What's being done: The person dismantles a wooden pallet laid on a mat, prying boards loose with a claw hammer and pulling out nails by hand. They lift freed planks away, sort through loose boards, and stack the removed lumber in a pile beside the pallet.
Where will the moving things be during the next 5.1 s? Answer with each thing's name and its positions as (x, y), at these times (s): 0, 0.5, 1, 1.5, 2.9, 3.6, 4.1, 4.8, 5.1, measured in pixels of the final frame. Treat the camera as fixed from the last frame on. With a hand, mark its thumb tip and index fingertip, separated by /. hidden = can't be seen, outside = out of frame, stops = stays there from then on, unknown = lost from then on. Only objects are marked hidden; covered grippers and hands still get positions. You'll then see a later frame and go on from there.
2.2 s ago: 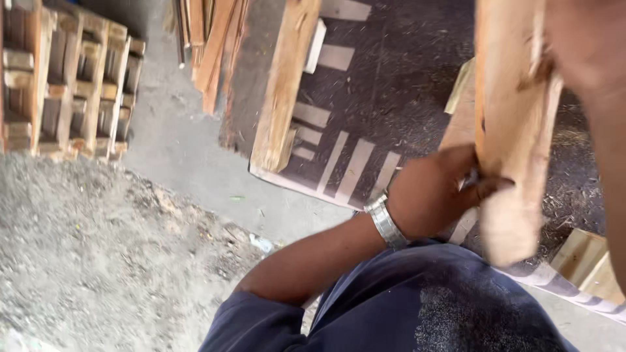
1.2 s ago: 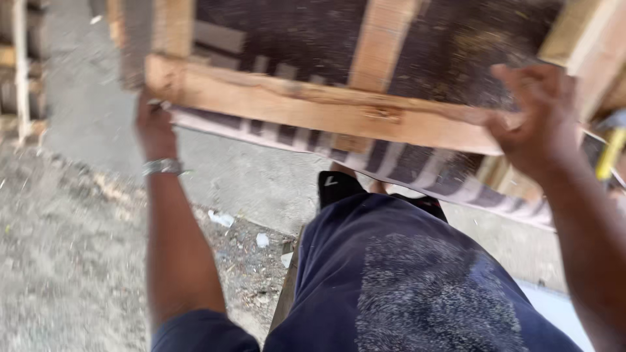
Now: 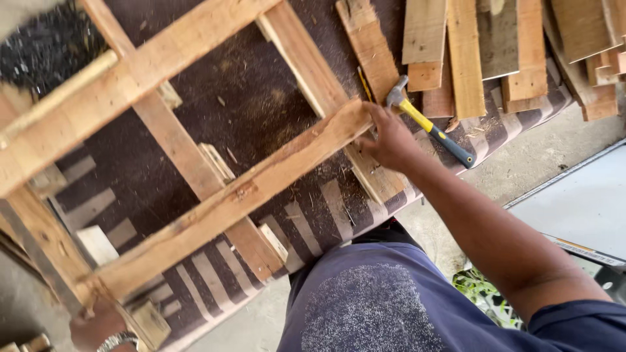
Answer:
curved reddish plank with bark edge: (233, 200) (227, 208) (225, 172) (239, 157) (239, 157) (246, 153) (247, 189) stops
pale grey plank with dark knot: (425, 27) outside outside outside outside (334, 33) (198, 144) (180, 105) (179, 105)
straight orange-brown plank: (424, 75) (424, 75) (424, 75) outside outside stops
left hand: (98, 300)/(87, 304) (160, 241)/(164, 248) (183, 196)/(174, 208) (316, 172)/(299, 160) (331, 202)/(318, 190) (267, 174)/(229, 136) (189, 194)/(142, 174) (149, 156)/(105, 118) (150, 155)/(106, 118)
right hand: (356, 145)/(368, 104) (400, 70)/(451, 10) (505, 44)/outside (420, 61)/(439, 34) (506, 57)/(512, 30) (427, 65)/(428, 56) (284, 106)/(253, 60) (276, 81)/(241, 43) (273, 81)/(237, 38)

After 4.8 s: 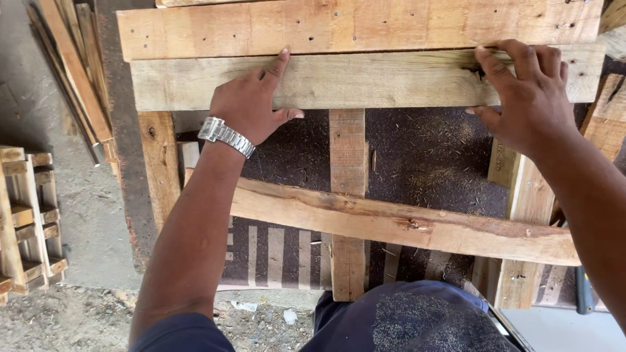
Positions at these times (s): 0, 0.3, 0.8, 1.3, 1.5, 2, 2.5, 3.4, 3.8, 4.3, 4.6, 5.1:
pale grey plank with dark knot: (367, 80) (366, 80) (375, 68) (338, 233) (361, 261) (336, 247) (332, 263) (335, 243) (336, 244) (348, 248) stops
claw hammer with yellow and black handle: (583, 288) (583, 288) (583, 288) (583, 288) (583, 288) (583, 288) (583, 288) (583, 288) (583, 288) (583, 288) (588, 263) outside
bunch of dark nails: hidden hidden hidden hidden hidden hidden hidden hidden hidden (418, 348) outside outside
left hand: (302, 117)/(284, 46) (304, 117)/(285, 46) (269, 82)/(279, 40) (258, 260)/(256, 252) (279, 281)/(269, 267) (171, 278)/(161, 263) (161, 274)/(154, 269) (148, 261)/(144, 256) (140, 265)/(137, 263) outside/(422, 339) outside outside
right hand: (479, 117)/(482, 54) (477, 115)/(484, 47) (485, 98)/(478, 41) (473, 271)/(459, 255) (448, 291)/(436, 276) (502, 294)/(546, 254) (498, 308)/(530, 280) (513, 289)/(521, 277) (511, 290)/(516, 278) (548, 306)/(557, 293) (556, 270)/(589, 254) (616, 324)/(610, 312)

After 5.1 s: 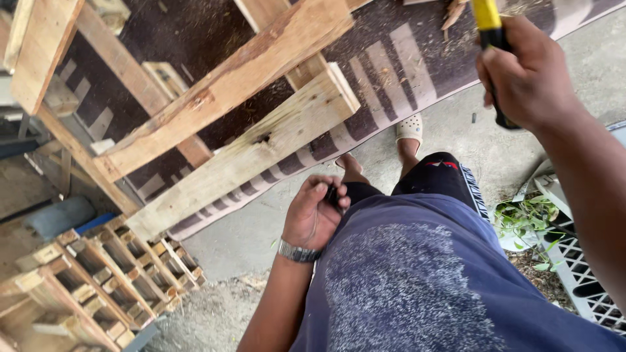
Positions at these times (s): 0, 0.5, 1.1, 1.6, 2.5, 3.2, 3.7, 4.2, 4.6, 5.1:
claw hammer with yellow and black handle: (489, 24) (426, 124) (416, 135) (426, 131) (412, 151) (440, 114) (412, 131) (411, 126) (408, 124) (400, 138)
bunch of dark nails: (332, 196) (317, 181) (300, 158) (297, 118) hidden hidden hidden hidden hidden hidden
left hand: (322, 187)/(324, 183) (314, 168)/(321, 167) (302, 140)/(301, 137) (309, 114)/(314, 112) (336, 103)/(331, 101) (340, 128)/(304, 78) stops
right hand: (491, 57)/(489, 48) (444, 154)/(430, 148) (430, 166)/(418, 164) (440, 163)/(430, 154) (423, 161)/(427, 145) (448, 144)/(444, 153) (416, 159)/(412, 168) (416, 154)/(409, 160) (418, 148)/(416, 158) (412, 162)/(412, 172)

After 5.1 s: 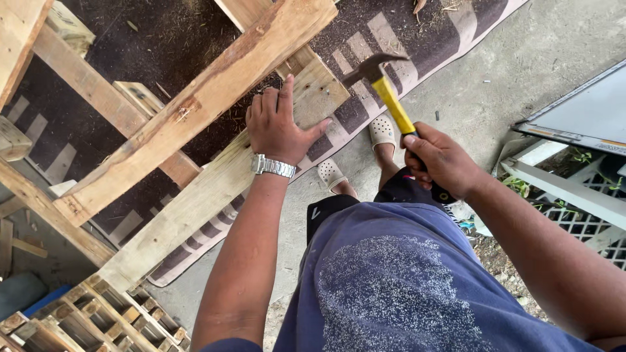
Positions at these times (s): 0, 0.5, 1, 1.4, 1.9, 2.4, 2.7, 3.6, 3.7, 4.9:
claw hammer with yellow and black handle: (399, 115) (541, 133) (379, 120) (395, 109) (421, 116) (419, 88) (416, 89) (408, 68) (407, 70) (369, 68)
bunch of dark nails: hidden hidden hidden hidden (272, 144) (298, 139) (284, 120) hidden hidden (275, 92)
left hand: (330, 124)/(289, 76) (334, 123)/(290, 74) (337, 119)/(293, 68) (336, 124)/(291, 70) (269, 137)/(268, 123) (288, 129)/(293, 119) (285, 109)/(287, 100) (290, 81)/(289, 74) (292, 81)/(290, 73) (281, 83)/(251, 65)
right hand: (411, 142)/(412, 152) (437, 144)/(440, 136) (406, 141)/(410, 140) (407, 137)/(419, 128) (431, 147)/(438, 149) (427, 118)/(432, 126) (427, 118)/(432, 124) (422, 97)/(428, 102) (423, 100)/(428, 104) (400, 87)/(402, 78)

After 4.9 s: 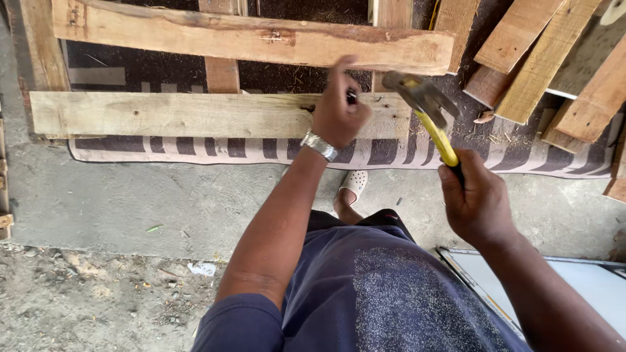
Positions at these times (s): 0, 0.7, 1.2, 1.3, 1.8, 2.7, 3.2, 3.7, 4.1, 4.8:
pale grey plank with dark knot: (223, 115) (223, 115) (223, 115) (223, 115) (223, 115) (223, 115) (125, 119) (107, 123) (113, 108) (93, 126)
claw hammer with yellow and black handle: (440, 142) (597, 198) (431, 132) (475, 102) (495, 164) (415, 149) (99, 109) (118, 119) (125, 131) (96, 204)
bunch of dark nails: (351, 97) (332, 81) (328, 79) (328, 81) (326, 79) hidden hidden hidden hidden (2, 137)
left hand: (360, 95)/(354, 64) (336, 78)/(340, 80) (335, 78)/(337, 78) (333, 81)/(338, 80) (336, 78)/(339, 67) (202, 143)/(184, 134) (114, 139)/(65, 115) (109, 139)/(65, 112) (79, 149)/(75, 115) (16, 124)/(24, 127)
right hand: (451, 170)/(453, 166) (545, 189)/(519, 179) (462, 157)/(460, 163) (473, 147)/(470, 153) (463, 159)/(461, 159) (397, 169)/(404, 173) (105, 120)/(90, 101) (125, 126)/(99, 106) (123, 134)/(105, 116) (80, 201)/(93, 194)

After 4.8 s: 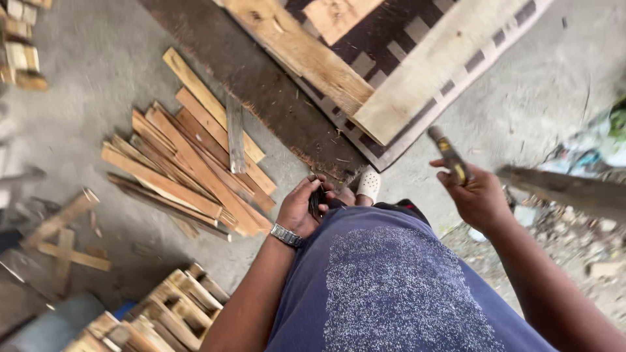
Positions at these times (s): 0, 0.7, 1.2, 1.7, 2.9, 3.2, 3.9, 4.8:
pale grey plank with dark knot: (455, 49) (455, 49) (455, 49) (455, 49) (455, 49) (448, 123) (479, 97) (455, 110)
claw hammer with yellow and black handle: (455, 166) (396, 209) (361, 223) (364, 217) (347, 225) (332, 201) (376, 194) (358, 192)
bunch of dark nails: (317, 200) (374, 116) (374, 115) (374, 115) hidden hidden hidden hidden
left hand: (316, 181)/(321, 180) (386, 125)/(389, 120) (358, 99)/(362, 102) (384, 131)/(389, 128) (408, 91)/(417, 89) (434, 85)/(451, 79) (424, 76)/(452, 76) (422, 91)/(444, 90)
right hand: (440, 176)/(433, 168) (388, 217)/(397, 207) (349, 233)/(365, 222) (351, 227)/(369, 220) (334, 231)/(342, 228) (323, 215)/(333, 207) (363, 197)/(353, 201) (346, 195)/(337, 201)

